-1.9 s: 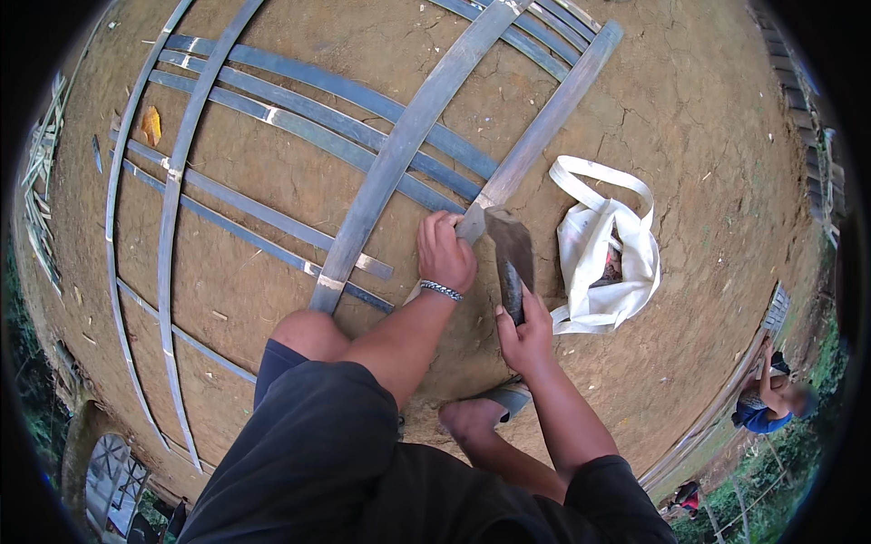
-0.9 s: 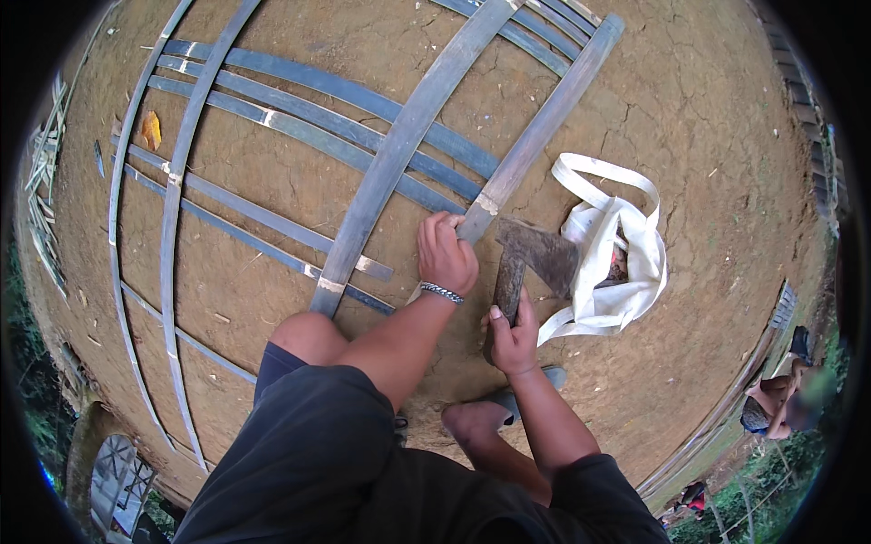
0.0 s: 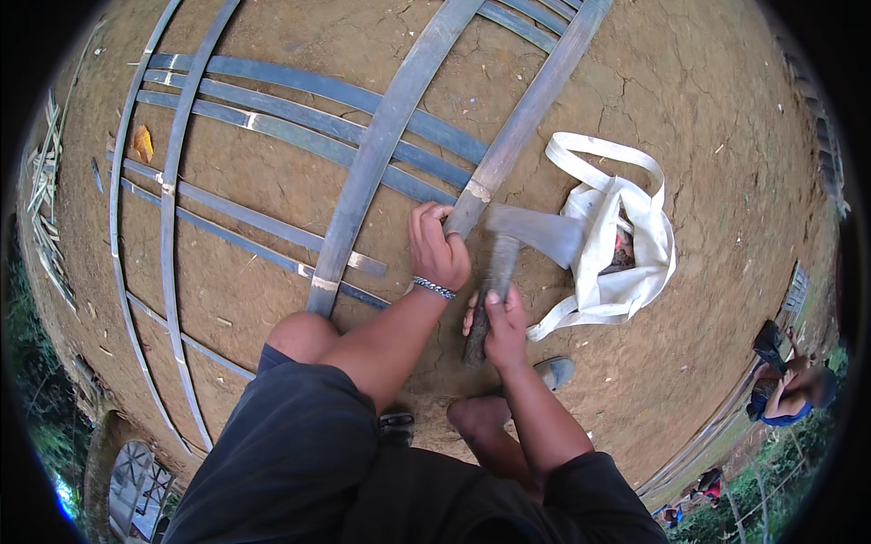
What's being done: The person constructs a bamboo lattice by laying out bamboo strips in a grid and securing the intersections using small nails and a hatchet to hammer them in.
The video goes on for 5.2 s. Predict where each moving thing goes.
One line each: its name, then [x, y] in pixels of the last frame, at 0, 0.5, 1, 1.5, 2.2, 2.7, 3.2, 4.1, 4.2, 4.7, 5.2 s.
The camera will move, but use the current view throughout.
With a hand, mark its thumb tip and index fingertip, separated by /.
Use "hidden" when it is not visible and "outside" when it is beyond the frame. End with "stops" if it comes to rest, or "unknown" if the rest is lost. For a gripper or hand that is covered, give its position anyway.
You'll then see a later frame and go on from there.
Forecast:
hatchet with wooden handle: [510, 252] [525, 252] [476, 282] [476, 274] [479, 257] [478, 259] [536, 272] [513, 289] [517, 293] [522, 304] [522, 304]
left hand: [445, 232]/[444, 209] [451, 233]/[445, 209] [441, 227]/[434, 206] [448, 226]/[434, 207] [440, 229]/[435, 209] [435, 234]/[434, 211] [436, 232]/[436, 208] [315, 182]/[289, 179] stops
right hand: [491, 294]/[485, 283] [496, 297]/[499, 279] [503, 308]/[503, 270] [498, 302]/[498, 261] [495, 301]/[500, 261] [498, 297]/[505, 257] [525, 310]/[541, 278] [536, 328]/[542, 295] [537, 329]/[545, 297] [612, 273]/[612, 269] [606, 264]/[600, 253]

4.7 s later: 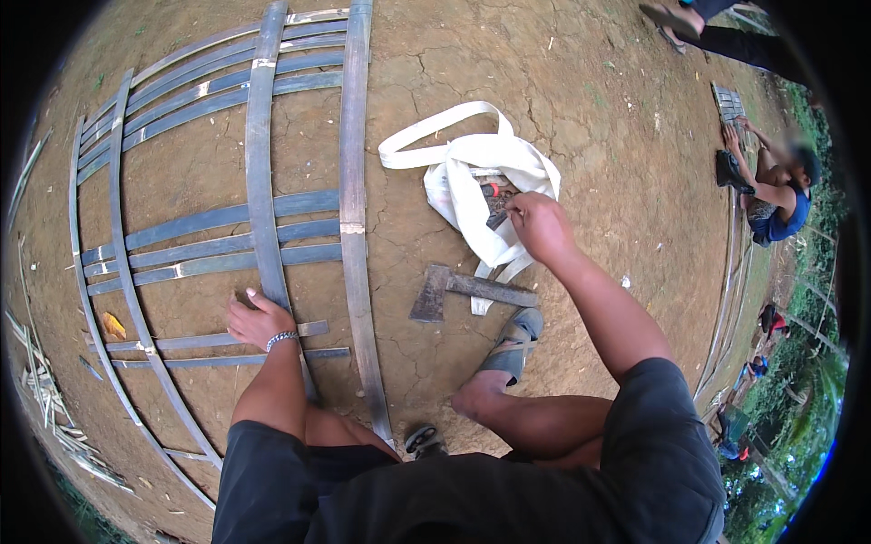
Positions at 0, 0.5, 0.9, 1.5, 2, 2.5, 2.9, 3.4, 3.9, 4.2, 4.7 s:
small metal nail: hidden hidden hidden hidden hidden hidden hidden [401, 272] [352, 323] [272, 256] [275, 253]
left hand: [249, 289]/[232, 295] [248, 291]/[230, 297] [245, 297]/[229, 296] [247, 300]/[231, 300] [246, 297]/[228, 298] [249, 289]/[230, 290] [254, 285]/[234, 287] [311, 316]/[299, 303] [345, 330]/[342, 324] [274, 259]/[270, 257] [275, 254]/[273, 256]
right hand: [510, 214]/[508, 211] [507, 209]/[498, 202] [501, 217]/[501, 212] [495, 214]/[499, 216] [499, 215]/[497, 214] [508, 209]/[504, 205] [509, 207]/[509, 205] [407, 270]/[405, 263] [355, 323]/[357, 304] [416, 265]/[424, 248] [479, 292]/[482, 273]

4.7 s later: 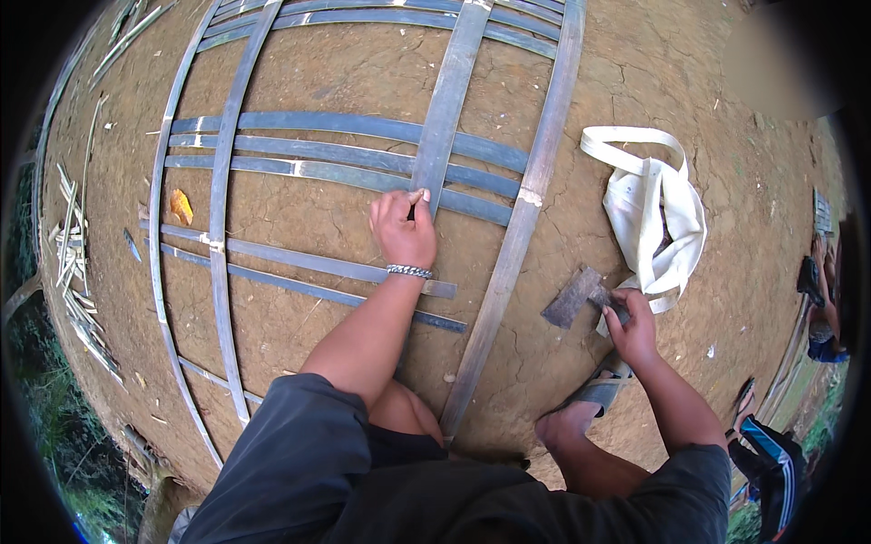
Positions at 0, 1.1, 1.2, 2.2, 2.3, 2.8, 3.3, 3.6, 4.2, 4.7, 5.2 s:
hatchet with wooden handle: [589, 292] [480, 217] [479, 216] [474, 203] [475, 206] [479, 192] [460, 207] [481, 197] [471, 209] [502, 201] [488, 223]
left hand: [423, 194]/[420, 195] [430, 199]/[426, 199] [430, 199]/[427, 199] [433, 201]/[429, 199] [433, 201]/[430, 200] [433, 197]/[430, 199] [416, 208]/[408, 190] stops
right hand: [606, 312]/[615, 295] [505, 279]/[507, 236] [502, 277]/[505, 234] [496, 260]/[495, 211] [496, 259]/[497, 211] [501, 248]/[504, 203] [493, 257]/[491, 212] [495, 261]/[494, 212] [498, 255]/[497, 211] [504, 270]/[509, 227] [504, 270]/[503, 228]

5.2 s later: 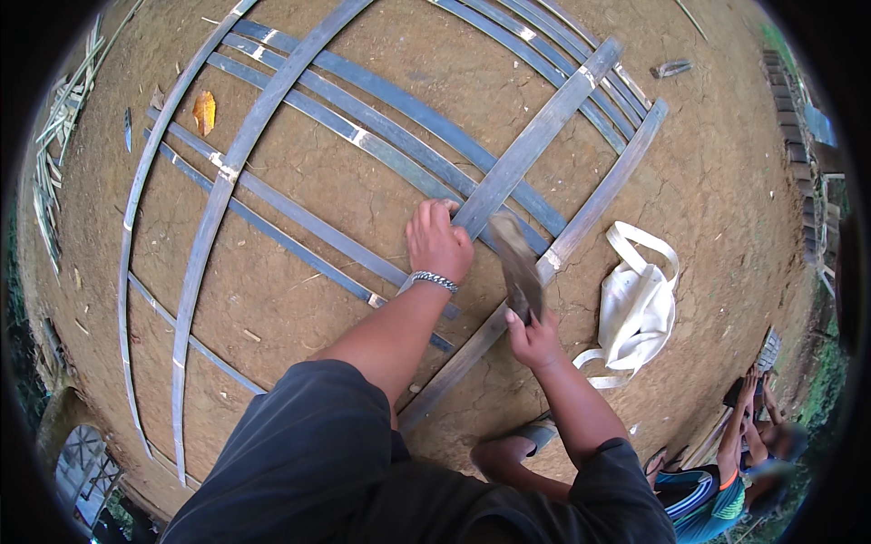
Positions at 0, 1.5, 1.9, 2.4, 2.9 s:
hatchet with wooden handle: [519, 269] [589, 268] [573, 344] [570, 360] [565, 367]
left hand: [453, 227]/[453, 206] [446, 226]/[444, 204] [405, 212]/[405, 196] [334, 243]/[332, 211] [287, 261]/[252, 253]
right hand: [508, 311]/[521, 275] [570, 318]/[589, 290] [586, 382]/[595, 355] [542, 388]/[542, 360] [354, 262]/[349, 241]

